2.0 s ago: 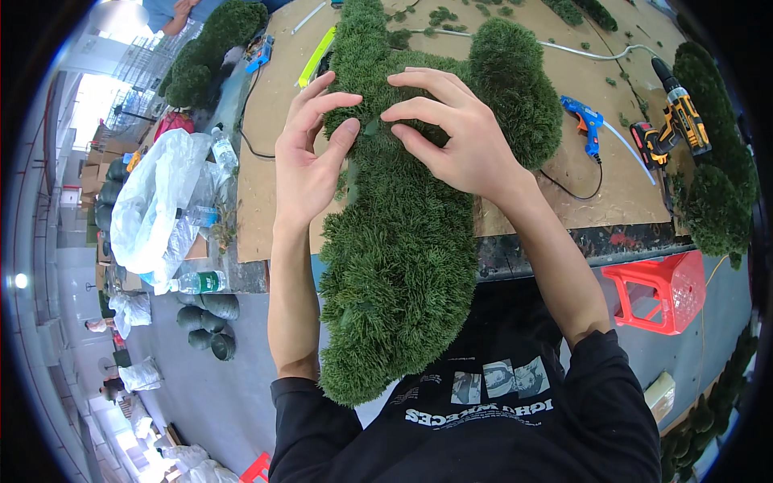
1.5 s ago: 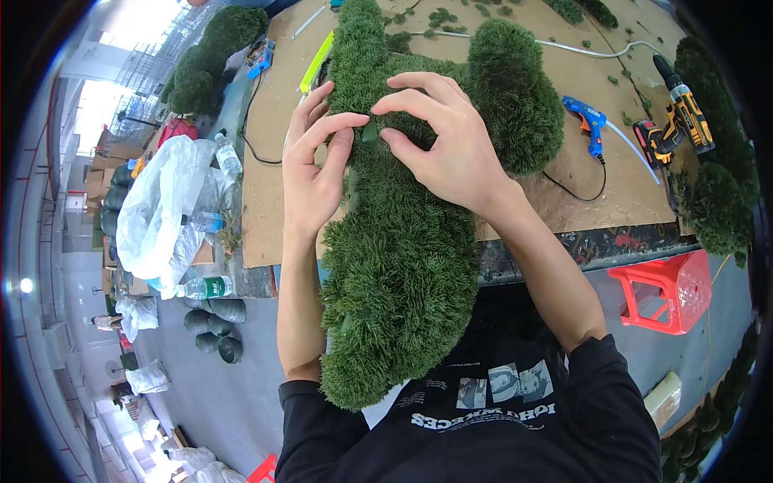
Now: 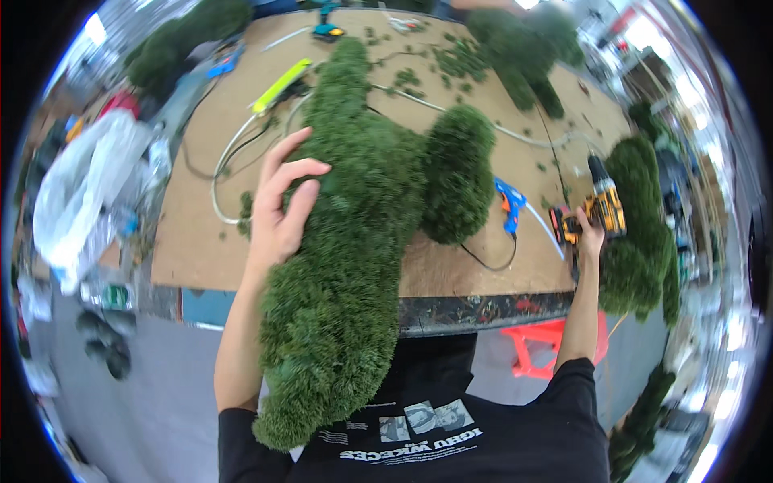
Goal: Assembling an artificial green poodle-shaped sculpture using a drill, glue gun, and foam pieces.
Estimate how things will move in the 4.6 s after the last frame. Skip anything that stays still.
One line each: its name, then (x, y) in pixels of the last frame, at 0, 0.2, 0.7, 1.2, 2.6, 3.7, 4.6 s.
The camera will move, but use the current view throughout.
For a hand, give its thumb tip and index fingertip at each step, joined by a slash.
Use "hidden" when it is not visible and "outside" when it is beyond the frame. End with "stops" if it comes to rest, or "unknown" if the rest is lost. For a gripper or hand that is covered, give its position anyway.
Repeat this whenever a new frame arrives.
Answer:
green poodle-shaped sculpture: (344, 235) (345, 241) (347, 239) (331, 254) (332, 253) (337, 256) (338, 255)
yellow and black cordless drill: (601, 211) (602, 197) (635, 147) (546, 151) (617, 218) (503, 174) (485, 164)
left hand: (314, 185)/(324, 169) (315, 184)/(324, 168) (323, 188)/(333, 171) (327, 187)/(335, 170) (288, 212)/(279, 205) (328, 174)/(333, 156) (326, 174)/(336, 163)
right hand: (580, 210)/(586, 202) (580, 192)/(583, 187) (609, 169)/(612, 160) (562, 187)/(540, 145) (574, 255)/(580, 189) (508, 222)/(493, 193) (494, 215)/(484, 184)

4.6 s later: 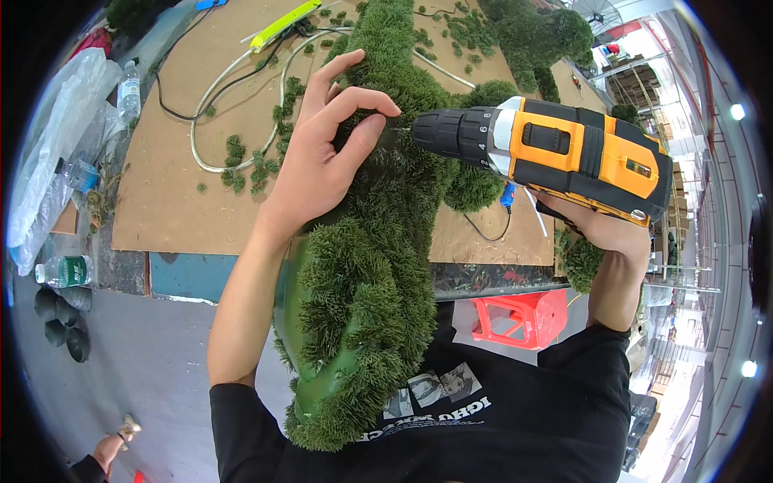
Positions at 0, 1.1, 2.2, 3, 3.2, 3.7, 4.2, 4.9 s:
green poodle-shaped sculpture: (374, 217) (365, 222) (368, 219) (377, 210) (382, 207) (375, 205) (399, 194) (390, 186)
yellow and black cordless drill: (565, 157) (551, 155) (553, 150) (519, 148) (509, 155) (640, 215) (613, 250) (585, 260)
left hand: (372, 123)/(386, 113) (370, 125)/(380, 112) (371, 124)/(382, 110) (371, 124)/(384, 111) (364, 128)/(379, 116) (363, 125)/(375, 115) (332, 117)/(343, 108) (322, 123)/(331, 113)
right hand: (536, 197)/(534, 167) (538, 199)/(532, 167) (559, 199)/(549, 167) (550, 207)/(536, 118) (539, 217)/(543, 134) (601, 219)/(611, 177) (584, 237)/(585, 229) (553, 248)/(557, 247)

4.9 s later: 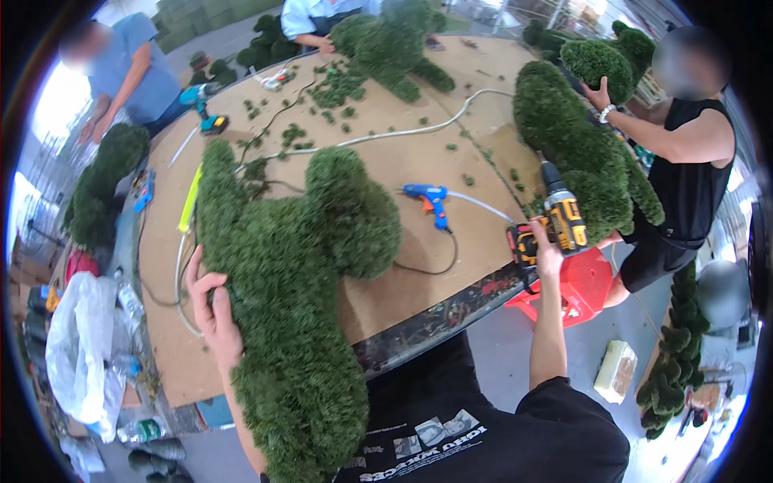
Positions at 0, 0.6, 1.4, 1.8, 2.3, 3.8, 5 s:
green poodle-shaped sculpture: (284, 302) (284, 312) (288, 327) (290, 326) (287, 320) (292, 323) (274, 324)
blue hot glue gun: (431, 198) (431, 198) (431, 198) (431, 198) (431, 198) (431, 198) (371, 176)
left hand: (222, 285)/(224, 275) (232, 275)/(233, 263) (232, 275)/(231, 263) (231, 271)/(229, 259) (226, 276)/(225, 265) (221, 277)/(220, 265) (243, 273)/(241, 261)
right hand: (535, 224)/(539, 220) (519, 288)/(529, 284) (252, 286)/(229, 251) (244, 286)/(217, 267) (398, 231)/(392, 217) (475, 263)/(481, 257) (373, 221)/(362, 203)

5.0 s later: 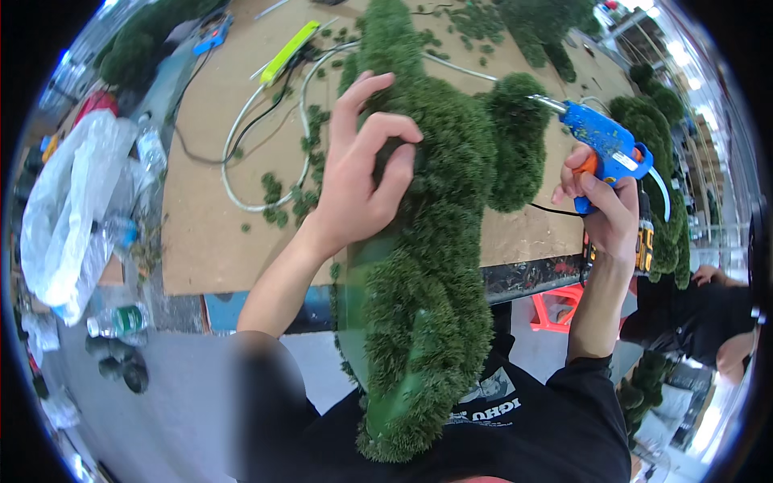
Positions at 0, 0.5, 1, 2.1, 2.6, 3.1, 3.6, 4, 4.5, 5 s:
green poodle-shaped sculpture: (423, 229) (422, 223) hidden (415, 231) (416, 232) (421, 229) (426, 226) (444, 228) (410, 235) (392, 238)
blue hot glue gun: (608, 142) (576, 173) (526, 178) (514, 171) (512, 173) (504, 183) (598, 196) (591, 224) (554, 215) (554, 215)
right hand: (588, 177)/(573, 153) (549, 198)/(543, 183) (511, 204)/(519, 187) (505, 199)/(518, 188) (505, 205)/(518, 194) (504, 209)/(522, 198) (569, 215)/(571, 205) (576, 228)/(572, 232) (569, 229)/(570, 226) (378, 309)/(373, 283)

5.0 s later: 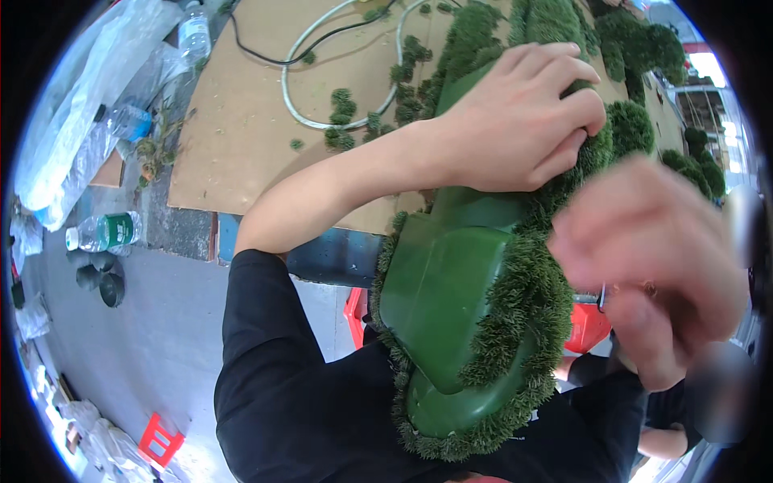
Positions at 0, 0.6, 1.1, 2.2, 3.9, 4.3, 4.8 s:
green poodle-shaped sculpture: (501, 211) (497, 201) (521, 193) (533, 196) (552, 230) stops
small green foliage tuft: hidden hidden hidden hidden (609, 250) (605, 257) (594, 260)
left hand: (574, 136)/(589, 121) (578, 140)/(590, 132) (564, 130)/(580, 127) (560, 133)/(576, 127) (549, 111)/(560, 110) (553, 111)/(564, 110) (546, 120)/(567, 117)
right hand: (587, 314)/(569, 278) (412, 276)/(405, 262) (404, 259)/(396, 247) (384, 233)/(365, 221) (610, 257)/(608, 241) (615, 257)/(609, 239) (597, 265)/(601, 247)

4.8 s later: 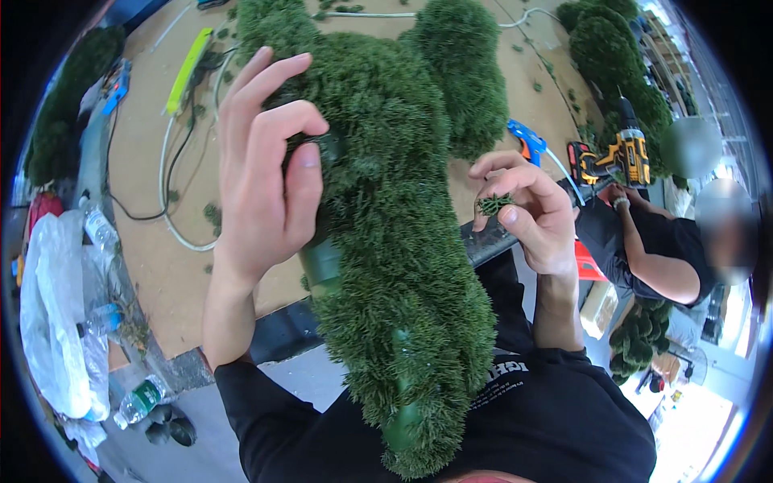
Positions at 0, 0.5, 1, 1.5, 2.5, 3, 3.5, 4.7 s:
green poodle-shaped sculpture: (389, 223) (381, 235) (364, 241) (361, 240) (354, 241) (356, 241) (361, 241) (379, 220)
small green foliage tuft: (494, 204) (372, 123) (366, 132) (356, 136) (359, 129) (356, 124) (341, 131) hidden
left hand: (304, 136)/(317, 114) (309, 136)/(321, 112) (305, 128)/(322, 105) (313, 128)/(319, 103) (319, 128)/(322, 101) (317, 126)/(320, 100) (315, 126)/(319, 102) (305, 130)/(285, 100)
right hand: (501, 207)/(494, 183) (396, 103)/(362, 64) (368, 128)/(352, 99) (364, 132)/(363, 98) (362, 124)/(370, 101) (359, 119)/(376, 94) (336, 116)/(371, 94) (429, 196)/(429, 177)

